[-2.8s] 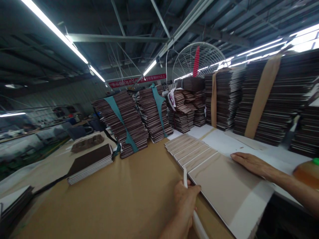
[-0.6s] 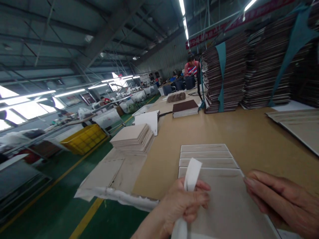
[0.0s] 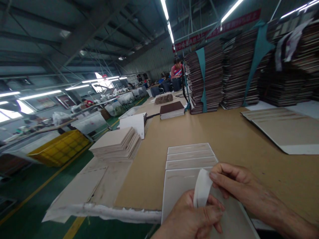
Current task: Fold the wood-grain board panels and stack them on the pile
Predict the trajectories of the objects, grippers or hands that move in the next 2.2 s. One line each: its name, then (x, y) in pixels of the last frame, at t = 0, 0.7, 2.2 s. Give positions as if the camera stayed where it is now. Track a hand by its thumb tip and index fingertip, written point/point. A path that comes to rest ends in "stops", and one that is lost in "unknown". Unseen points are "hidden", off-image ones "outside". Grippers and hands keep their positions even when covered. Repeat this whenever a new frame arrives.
bunch of white strips: (202, 189) (206, 185) (208, 185)
left hand: (225, 214)/(220, 209) (212, 187)/(216, 202) (214, 187)/(217, 201)
right hand: (208, 173)/(218, 189) (216, 172)/(210, 173) (214, 172)/(214, 177)

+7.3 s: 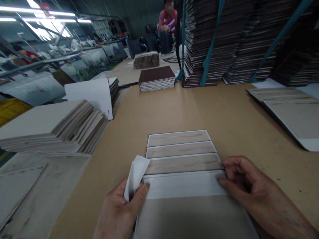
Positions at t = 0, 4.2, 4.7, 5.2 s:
bunch of white strips: (136, 177) hidden (122, 157) (128, 189)
beige white-edged board panel: (189, 209) hidden (155, 74) (155, 74)
overlapping beige board panels: (181, 151) (181, 151) (181, 151) (188, 192)
single white strip: (184, 185) hidden (153, 69) (153, 69)

